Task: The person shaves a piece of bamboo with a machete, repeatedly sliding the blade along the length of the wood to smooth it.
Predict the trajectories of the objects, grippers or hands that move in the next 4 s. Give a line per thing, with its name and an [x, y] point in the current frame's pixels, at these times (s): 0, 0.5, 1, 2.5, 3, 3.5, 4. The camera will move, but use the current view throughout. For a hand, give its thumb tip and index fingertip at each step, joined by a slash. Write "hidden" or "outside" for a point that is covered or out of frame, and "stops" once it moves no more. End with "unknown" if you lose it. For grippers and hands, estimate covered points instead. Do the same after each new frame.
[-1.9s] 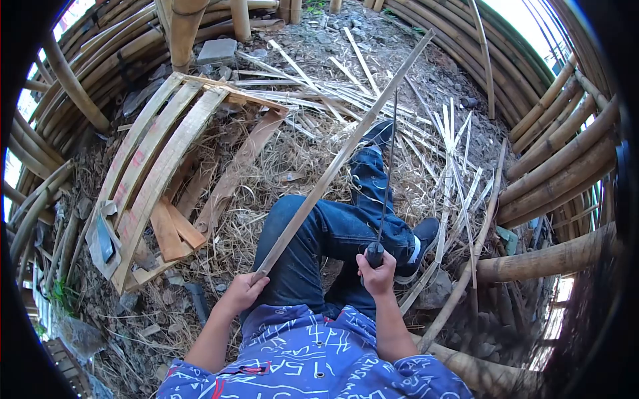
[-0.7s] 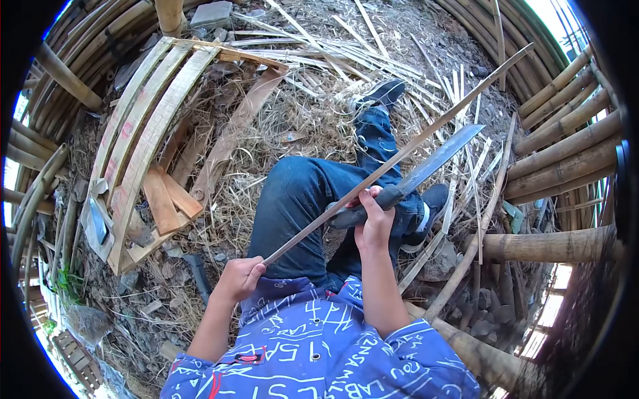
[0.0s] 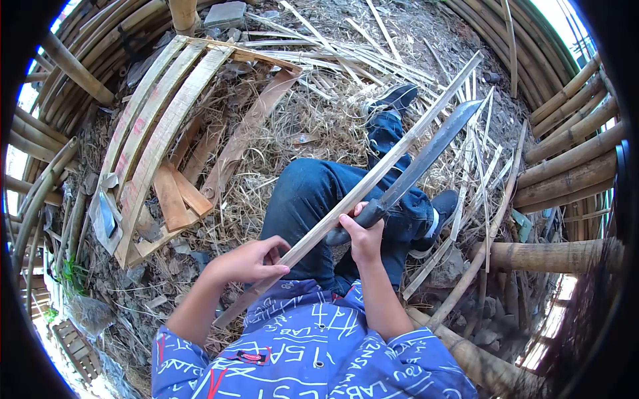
long thin bamboo strip: [363, 188] [355, 185] [368, 158] [353, 158] [352, 155] [391, 188] [390, 185]
machete with black handle: [407, 179] [397, 178] [408, 183] [388, 181] [385, 181] [423, 195] [454, 175]
left hand: [290, 266]/[287, 250] [327, 233]/[331, 231] [294, 225]/[292, 227] [280, 212]/[267, 238] [283, 211]/[272, 238] [329, 225]/[324, 261] [262, 297]/[264, 286]
right hand: [341, 213]/[353, 211] [331, 219]/[344, 217] [360, 238]/[369, 232] [356, 246]/[362, 238] [352, 244]/[359, 238] [360, 214]/[372, 215] [386, 185]/[398, 189]

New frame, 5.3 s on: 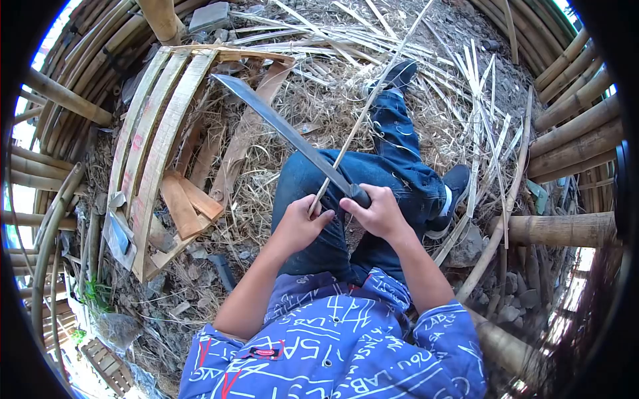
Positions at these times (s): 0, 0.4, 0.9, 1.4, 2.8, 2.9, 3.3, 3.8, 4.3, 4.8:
long thin bamboo strip: [359, 120] [358, 129] [358, 127] [357, 130] [327, 130] [328, 131] [328, 131] [337, 130] [349, 130] [347, 131]
machete with black handle: [305, 148] [303, 154] [333, 123] [348, 107] [317, 93] [337, 78] [337, 71] [364, 60] [367, 56] [335, 96]
left hand: [333, 211]/[312, 215] [323, 200]/[319, 208] [317, 202]/[312, 209] [318, 207]/[312, 213] [294, 204]/[291, 208] [291, 211]/[288, 216] [289, 213]/[288, 219] [287, 220]/[283, 224] [286, 234]/[282, 239] [287, 238]/[285, 241]
right hand: [341, 200]/[355, 202] [340, 189]/[363, 190] [361, 155]/[379, 162] [372, 135]/[392, 143] [349, 118]/[371, 120] [360, 103]/[381, 111] [366, 94]/[389, 99] [387, 81]/[410, 90] [398, 81]/[421, 87] [374, 120]/[397, 119]

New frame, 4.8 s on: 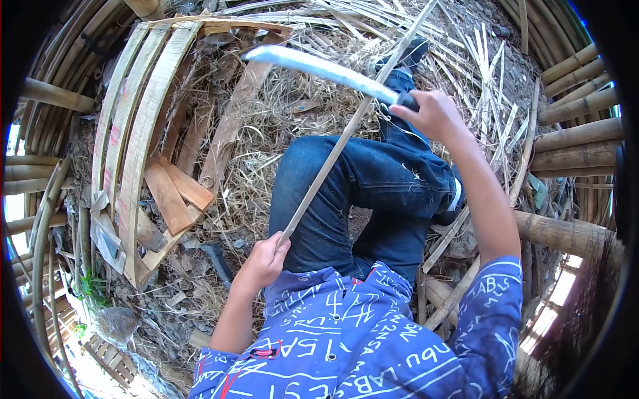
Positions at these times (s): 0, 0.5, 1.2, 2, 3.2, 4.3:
long thin bamboo strip: [356, 118] [362, 111] [370, 123] [380, 131] [387, 119] [394, 133]
machete with black handle: [344, 77] [376, 35] [365, 80] [426, 54] [375, 108] [414, 87]
left hand: [288, 240]/[285, 242] [289, 238]/[287, 240] [287, 242]/[288, 241] [275, 262]/[275, 261] [262, 282]/[261, 285] [253, 280]/[251, 283]
right hand: [391, 108]/[415, 108] [409, 75]/[429, 83] [412, 116]/[426, 111] [453, 88]/[467, 99] [409, 148]/[437, 140] [450, 127]/[466, 129]

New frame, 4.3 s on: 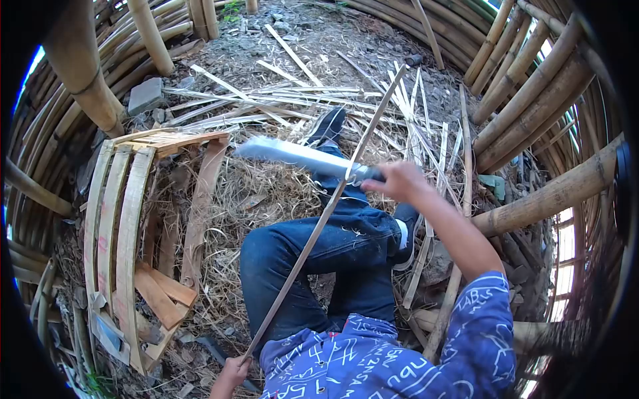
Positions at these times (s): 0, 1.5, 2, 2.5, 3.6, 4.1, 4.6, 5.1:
long thin bamboo strip: [333, 201] [337, 209] [343, 210] [340, 218] [321, 200] [319, 185] [321, 182] [319, 192]
machete with black handle: [324, 164] [402, 108] [418, 108] [426, 119] [417, 179] [299, 213] [269, 245] [273, 234]
left hand: [249, 357]/[247, 360] [242, 355]/[245, 353] [243, 362]/[247, 362] [237, 359]/[238, 360] [252, 349]/[252, 359] [265, 308]/[269, 327] [264, 303]/[274, 325] [274, 316]/[274, 328]
right hand: [362, 185]/[382, 178] [418, 131]/[429, 141] [430, 128]/[443, 141] [437, 138]/[452, 149] [422, 189]/[424, 210] [326, 260]/[334, 264] [302, 281]/[318, 275] [304, 272]/[323, 262]

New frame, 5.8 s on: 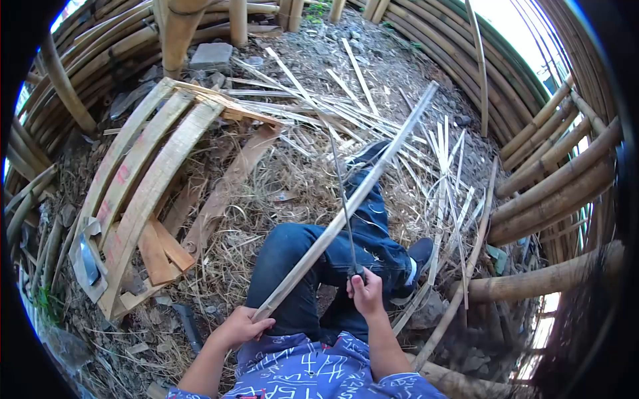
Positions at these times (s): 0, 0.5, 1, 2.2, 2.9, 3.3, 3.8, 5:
long thin bamboo strip: [357, 198] [351, 212] [356, 214] [341, 221] [341, 202] [333, 187] [320, 179] [318, 199]
machete with black handle: [346, 214] [345, 212] [311, 229] [373, 178] [267, 242] [261, 237] [291, 184] [357, 142]
left hand: [274, 321]/[267, 328] [262, 318]/[257, 318] [275, 307]/[266, 312] [269, 311]/[263, 318] [285, 283]/[281, 289] [283, 281]/[280, 286] [277, 279]/[276, 282] [255, 309]/[253, 313]
right hand: [353, 272]/[350, 280] [325, 260]/[332, 265] [319, 279]/[325, 282] [384, 209]/[389, 219] [304, 276]/[326, 269] [301, 266]/[328, 257] [320, 215]/[340, 217] [365, 173]/[377, 188]

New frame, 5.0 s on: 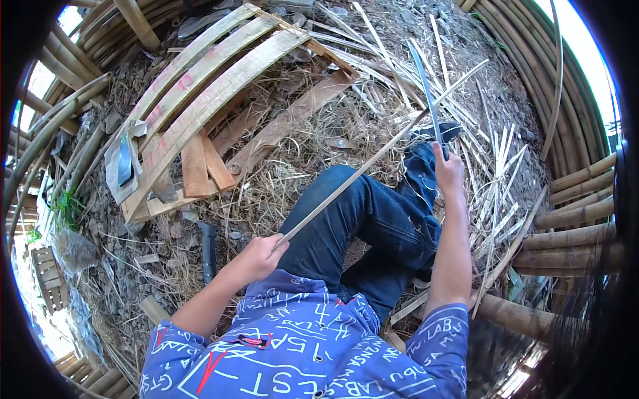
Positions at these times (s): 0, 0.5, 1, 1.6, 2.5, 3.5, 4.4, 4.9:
long thin bamboo strip: [384, 150] [392, 133] [387, 142] [390, 144] [385, 148] [384, 157] [383, 168] [388, 164]
machete with black handle: [432, 110] [313, 162] [368, 126] [360, 159] [359, 160] [387, 168] [369, 189] [359, 200]
left hand: [287, 241]/[283, 245] [325, 212]/[320, 221] [317, 220]/[309, 226] [319, 220]/[311, 224] [306, 229]/[299, 231] [305, 224]/[296, 227] stops
right hand: [433, 142]/[439, 161] [346, 197]/[369, 206] [388, 159]/[403, 173] [381, 184]/[373, 219] [379, 199]/[372, 208] [407, 192]/[388, 199] unknown

